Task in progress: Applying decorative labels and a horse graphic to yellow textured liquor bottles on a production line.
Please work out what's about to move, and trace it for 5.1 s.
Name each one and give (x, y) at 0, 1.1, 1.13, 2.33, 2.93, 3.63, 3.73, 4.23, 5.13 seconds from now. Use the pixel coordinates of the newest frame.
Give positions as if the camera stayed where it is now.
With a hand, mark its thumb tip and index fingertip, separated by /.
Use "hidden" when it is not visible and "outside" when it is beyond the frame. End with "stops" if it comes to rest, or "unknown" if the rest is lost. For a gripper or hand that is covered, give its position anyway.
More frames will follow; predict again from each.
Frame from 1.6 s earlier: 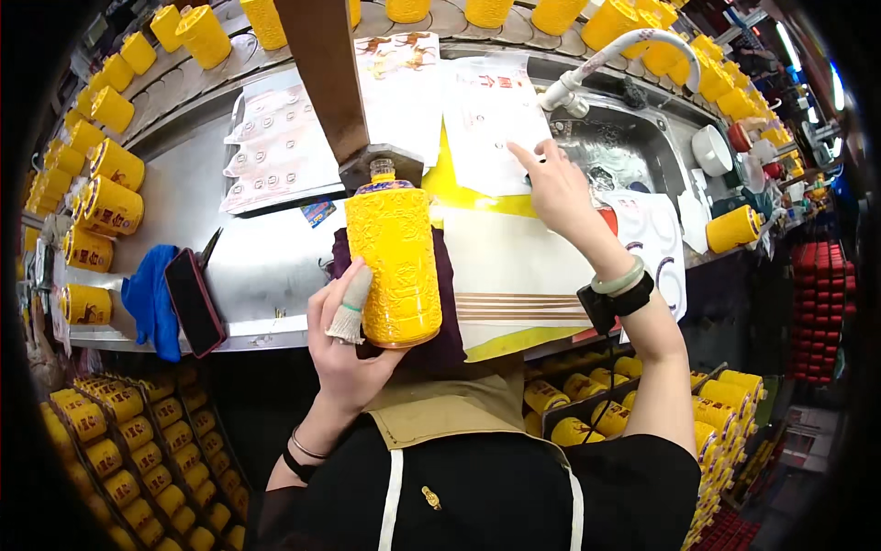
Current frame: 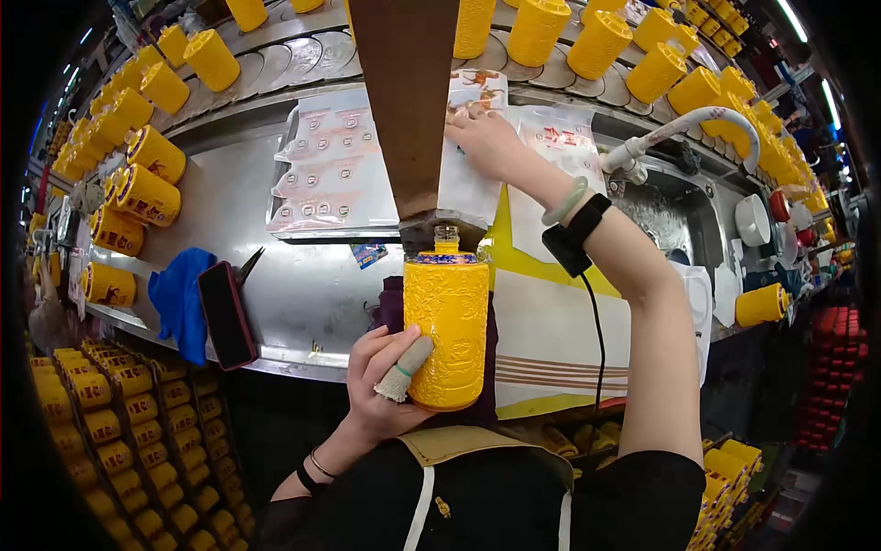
brown horse decal: hidden (520, 189) (516, 191) (460, 313) (456, 321) (451, 320) stops
black and green squeegee: hidden (544, 170) (549, 178) (511, 356) (509, 358) (504, 351) stops
left hand: (453, 393)/(424, 343) (461, 387)/(413, 314) (459, 387)/(412, 314) (443, 319)/(417, 261) (425, 316)/(413, 268) (434, 326)/(413, 270) (437, 328)/(414, 269) (445, 337)/(416, 272) (441, 337)/(414, 274)
right hand: (472, 144)/(446, 126) (526, 179)/(541, 176) (531, 183)/(546, 181) (486, 320)/(497, 305) (490, 309)/(492, 304) (469, 321)/(492, 301) stops

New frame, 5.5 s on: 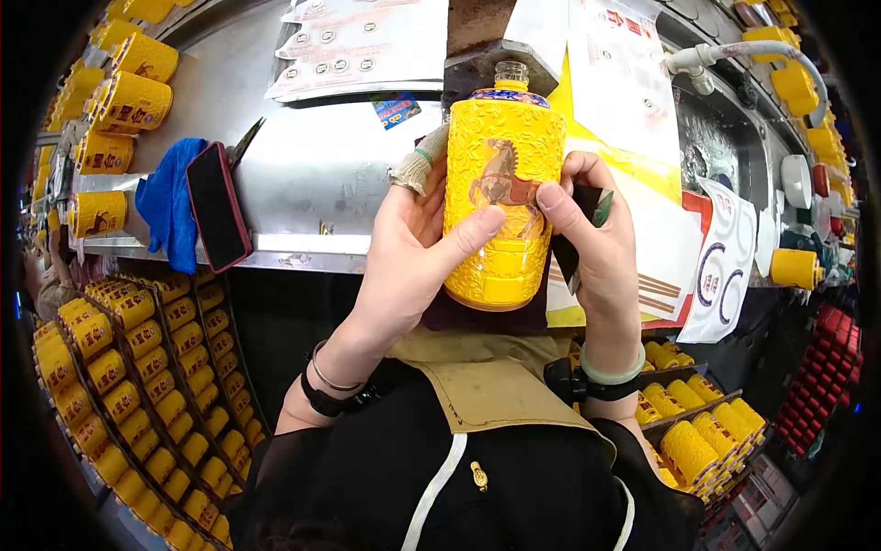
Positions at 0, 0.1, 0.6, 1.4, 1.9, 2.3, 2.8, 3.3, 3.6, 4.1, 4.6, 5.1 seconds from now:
right hand: (538, 193)/(559, 173) (537, 193)/(559, 173) (543, 189)/(560, 174) (545, 190)/(565, 173) (545, 190)/(565, 172) (548, 189)/(566, 173) (541, 199)/(563, 177) (540, 199)/(562, 178) (563, 180)/(557, 180) (557, 177)/(546, 177) (535, 194)/(551, 175) (534, 196)/(556, 173)

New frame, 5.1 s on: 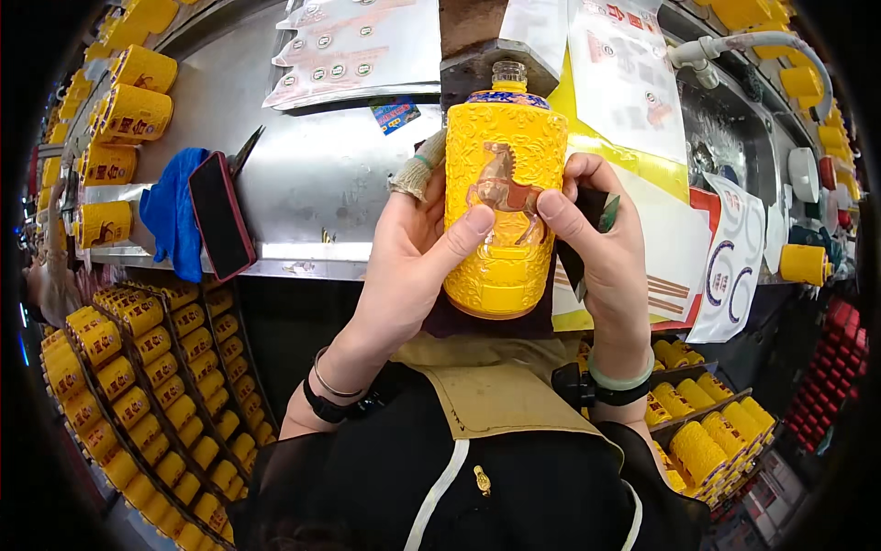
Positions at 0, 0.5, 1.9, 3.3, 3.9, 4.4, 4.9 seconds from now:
brown horse decal: (507, 194) (505, 194) (524, 197) (500, 187) (481, 188) (531, 171) (532, 189)
black and green squeegee: (584, 237) (584, 237) (561, 144) (468, 321) (483, 328) (542, 198) (562, 132)
left hand: (488, 211)/(456, 140) (486, 210)/(455, 141) (531, 230)/(470, 149) (493, 286)/(436, 182) (483, 273)/(456, 180) (486, 283)/(456, 197) (498, 291)/(437, 188)
right hand: (536, 200)/(559, 175) (535, 201)/(557, 176) (590, 143)/(555, 86) (531, 324)/(503, 312) (511, 334)/(486, 334) (555, 229)/(540, 205) (566, 177)/(556, 157)

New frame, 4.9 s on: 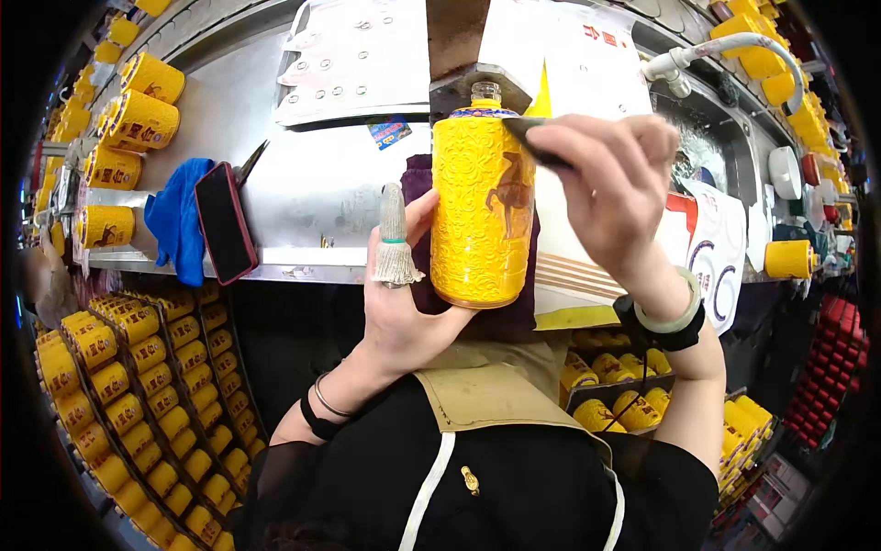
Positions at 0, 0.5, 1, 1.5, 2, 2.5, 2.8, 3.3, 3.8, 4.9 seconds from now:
yellow textured bottle: (483, 207) (491, 199) (486, 203) (477, 202) (476, 206) (466, 210) (480, 203) stops
brown horse decal: (512, 194) (496, 194) (478, 192) (461, 193) (491, 198) (479, 204) (490, 190) stops
black and green squeegee: (534, 141) (476, 283) (516, 242) (590, 182) (616, 178) (641, 175) (655, 173) (550, 278) (560, 269) (558, 270)
Chinese text decal: hidden hidden hidden hidden hidden hidden (604, 158) (490, 254) stops
left hand: (485, 290)/(429, 194) (462, 284)/(420, 187) (470, 284)/(458, 182) (469, 275)/(438, 182) (462, 279)/(432, 193) (458, 282)/(430, 198) (459, 277)/(431, 194) (482, 262)/(433, 177) (476, 251)/(431, 178) unknown
right hand: (540, 179)/(528, 160) (506, 299)/(480, 297) (516, 246)/(521, 212) (595, 172)/(601, 150) (679, 138)/(687, 129) (676, 136)/(680, 129) (619, 168)/(635, 167) (502, 261)/(522, 257) (508, 257)/(532, 239) (505, 260)/(531, 240)

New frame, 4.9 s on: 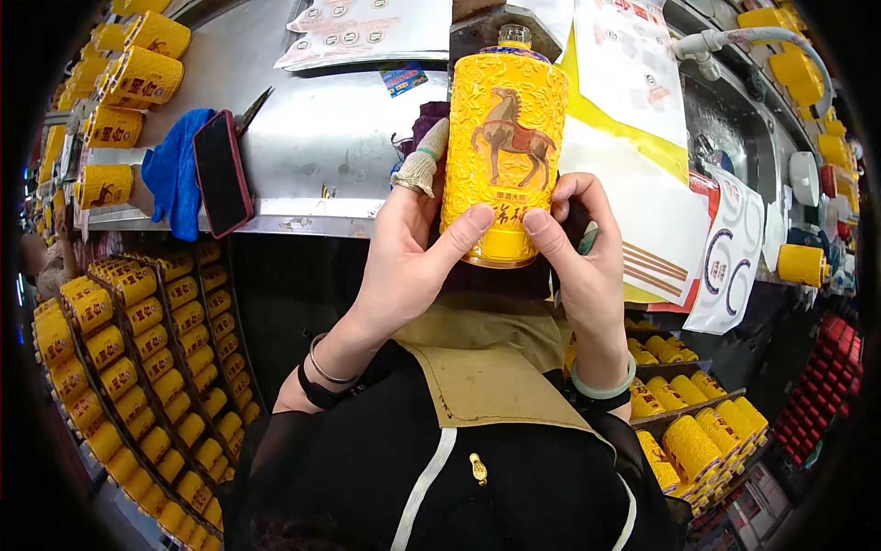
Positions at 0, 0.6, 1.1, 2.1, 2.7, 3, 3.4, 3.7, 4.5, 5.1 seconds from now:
black and green squeegee: (580, 234) (581, 232) (580, 232) (553, 245) (534, 149) (497, 206) (472, 243) (491, 300) (627, 212) (487, 255)
right hand: (522, 218)/(551, 199) (525, 216)/(552, 201) (522, 217)/(552, 200) (558, 228)/(566, 204) (560, 195)/(521, 141) (512, 234)/(504, 191) (496, 262)/(494, 226) (530, 295)/(503, 289) (667, 215)/(653, 181) (510, 308)/(484, 277)

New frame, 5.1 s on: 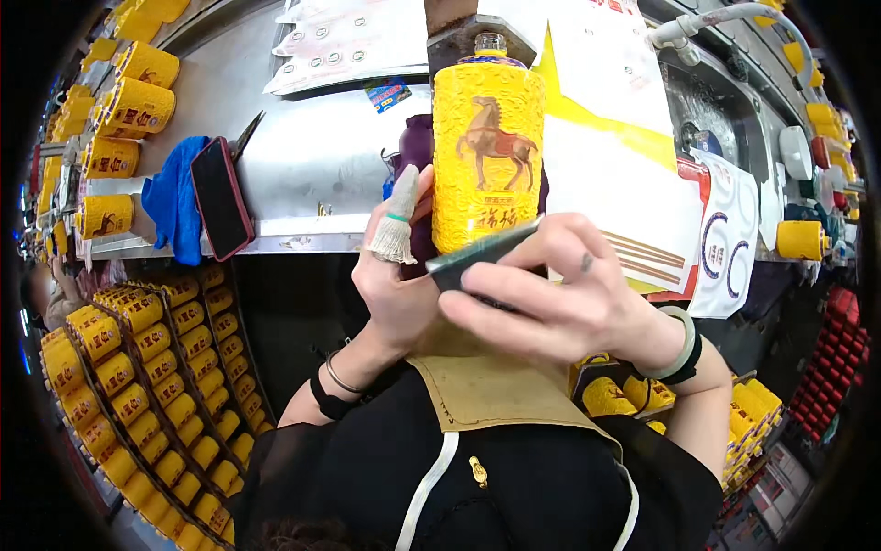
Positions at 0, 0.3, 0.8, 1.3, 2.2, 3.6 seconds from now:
brown horse decal: (496, 145) (511, 144) (488, 145) (468, 147) (471, 150) (454, 144)
black and green squeegee: (476, 259) (509, 47) (488, 123) (476, 290) (586, 140) (573, 176)
Chinese text decal: (498, 215) (514, 215) (481, 214) (463, 216) (454, 216) hidden
left hand: (475, 248)/(421, 175) (477, 253)/(410, 178) (460, 252)/(400, 172) (448, 249)/(409, 175) (508, 277)/(450, 140) (530, 269)/(484, 156)
right hand: (503, 309)/(474, 280) (529, 121)/(516, 83) (513, 194)/(489, 179) (511, 281)/(476, 294) (611, 133)/(613, 106) (516, 158)/(539, 135)

